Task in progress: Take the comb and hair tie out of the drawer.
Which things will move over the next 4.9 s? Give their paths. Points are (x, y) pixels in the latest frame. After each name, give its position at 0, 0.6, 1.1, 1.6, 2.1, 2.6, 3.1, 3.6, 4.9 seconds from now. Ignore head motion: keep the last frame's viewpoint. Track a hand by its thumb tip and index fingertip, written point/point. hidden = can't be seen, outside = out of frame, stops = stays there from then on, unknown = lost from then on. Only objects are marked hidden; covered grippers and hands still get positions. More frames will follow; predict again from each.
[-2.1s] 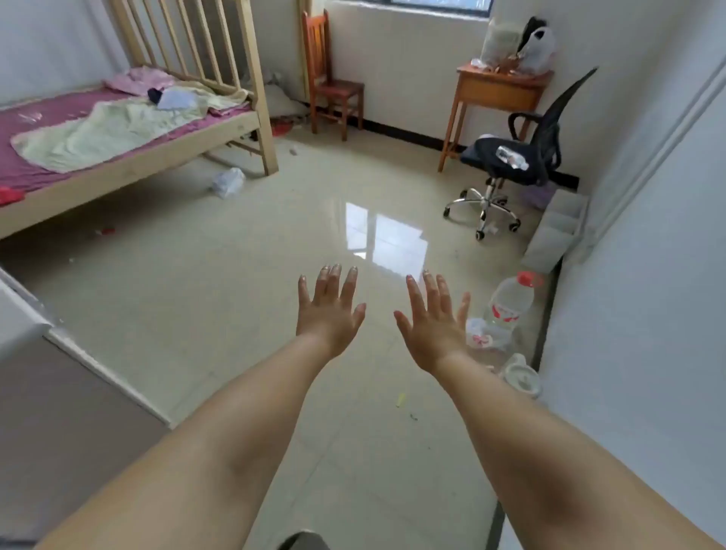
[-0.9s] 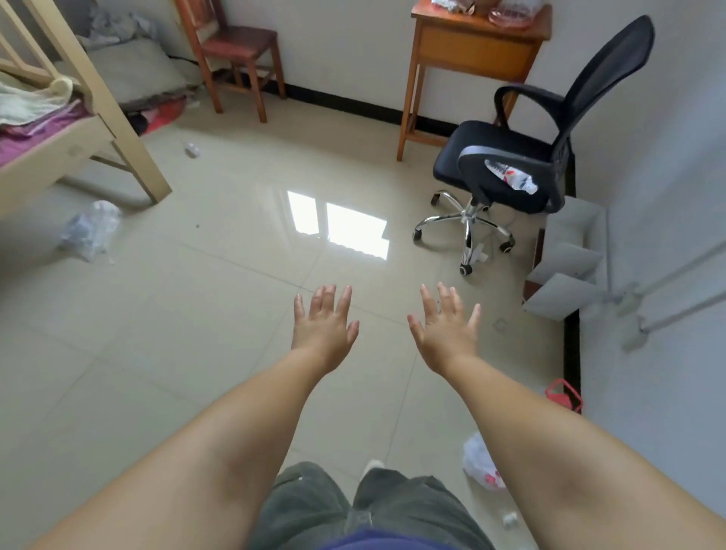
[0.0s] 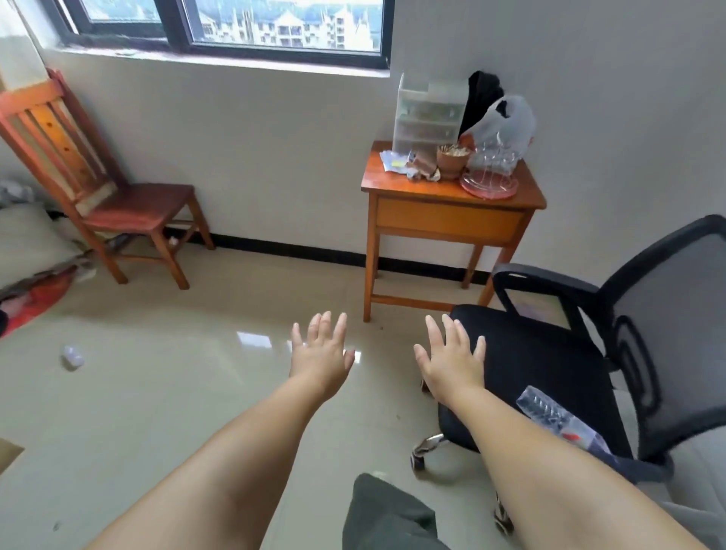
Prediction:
teal wide-tooth comb: hidden hidden hidden (422, 79) (422, 79) (423, 103) (424, 108) (432, 105) (267, 157)
teal rat-tail comb: hidden hidden hidden (407, 38) (407, 38) (414, 65) (421, 88) hidden hidden
beige scrunchie hair tie: hidden hidden hidden (408, 54) (408, 54) (424, 79) (429, 92) (426, 93) (255, 170)
left hand: (350, 341)/(339, 309) (368, 171)/(365, 156) (400, 103)/(400, 93) (403, 95)/(403, 101) (404, 98)/(407, 90) (414, 124)/(413, 126) (415, 134)/(416, 131) (416, 128)/(415, 129) (242, 184)/(240, 177)
right hand: (420, 343)/(431, 315) (411, 176)/(422, 166) (430, 126)/(432, 126) (427, 131)/(426, 121) (431, 125)/(423, 126) (431, 125)/(434, 114) (430, 126)/(433, 124) (436, 122)/(436, 124) (274, 167)/(273, 171)

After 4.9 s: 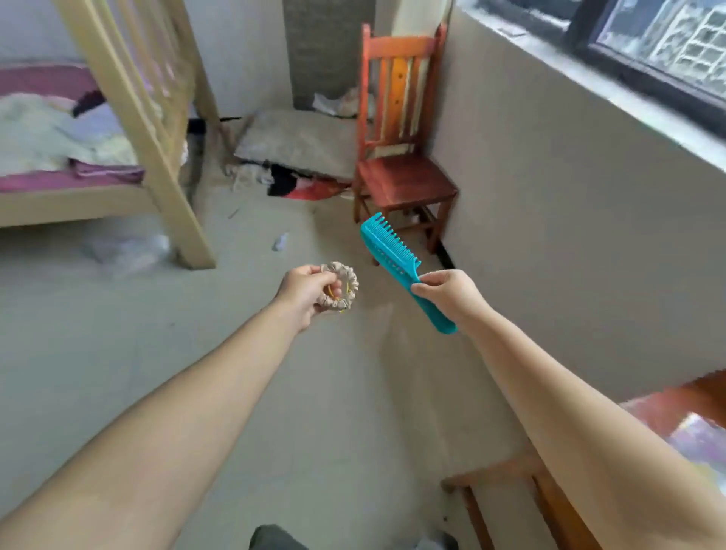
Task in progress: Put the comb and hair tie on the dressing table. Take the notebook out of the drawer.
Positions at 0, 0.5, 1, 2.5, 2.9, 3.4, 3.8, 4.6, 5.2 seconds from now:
teal wide-tooth comb: (407, 273) outside outside outside outside outside outside hidden hidden
beige scrunchie hair tie: (338, 287) outside outside outside outside outside outside hidden hidden
left hand: (335, 280)/(333, 273) outside outside outside outside outside outside outside outside
right hand: (412, 289)/(408, 291) (1, 303)/(8, 311) outside outside outside outside outside outside outside

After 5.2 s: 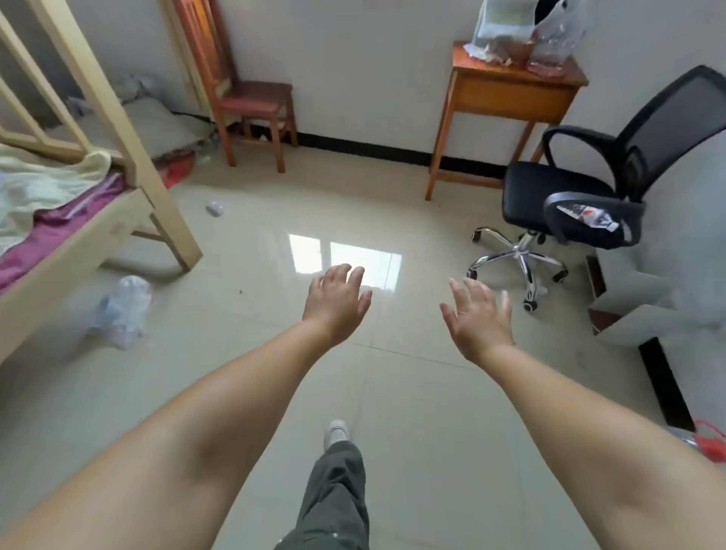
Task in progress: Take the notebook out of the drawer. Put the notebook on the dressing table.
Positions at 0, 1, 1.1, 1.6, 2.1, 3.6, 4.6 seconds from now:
green cartoon notebook: hidden (502, 17) (502, 17) (502, 17) (499, 30) (506, 14) (388, 59)
left hand: (366, 290)/(358, 268) (467, 76)/(462, 73) (466, 68)/(462, 65) (484, 30)/(482, 18) (489, 31)/(484, 18) (488, 3)/(484, 8) (396, 52)/(395, 50)
right hand: (445, 304)/(452, 281) (507, 80)/(512, 75) (504, 71)/(509, 66) (515, 19)/(521, 18) (515, 26)/(521, 29) (518, 3)/(514, 6) (400, 44)/(399, 45)

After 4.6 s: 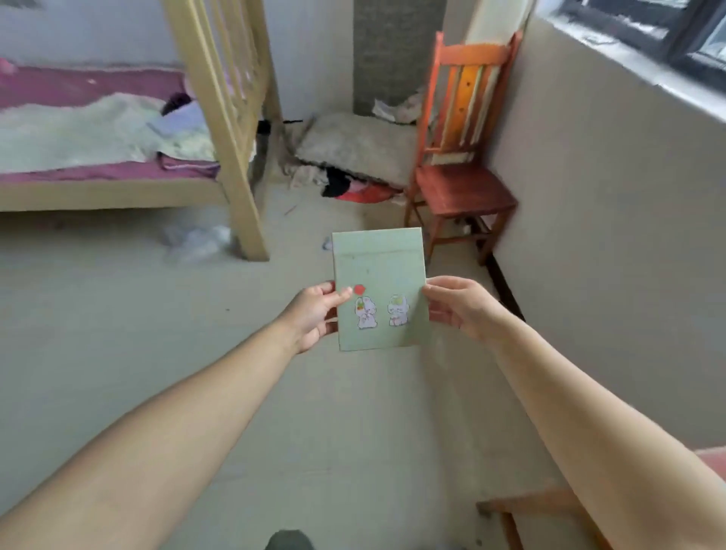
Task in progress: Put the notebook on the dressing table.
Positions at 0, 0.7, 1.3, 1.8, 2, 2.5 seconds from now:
green cartoon notebook: (380, 288) outside outside outside outside outside
left hand: (352, 292)/(360, 288) outside outside outside outside outside
right hand: (421, 289)/(413, 287) outside outside outside outside outside

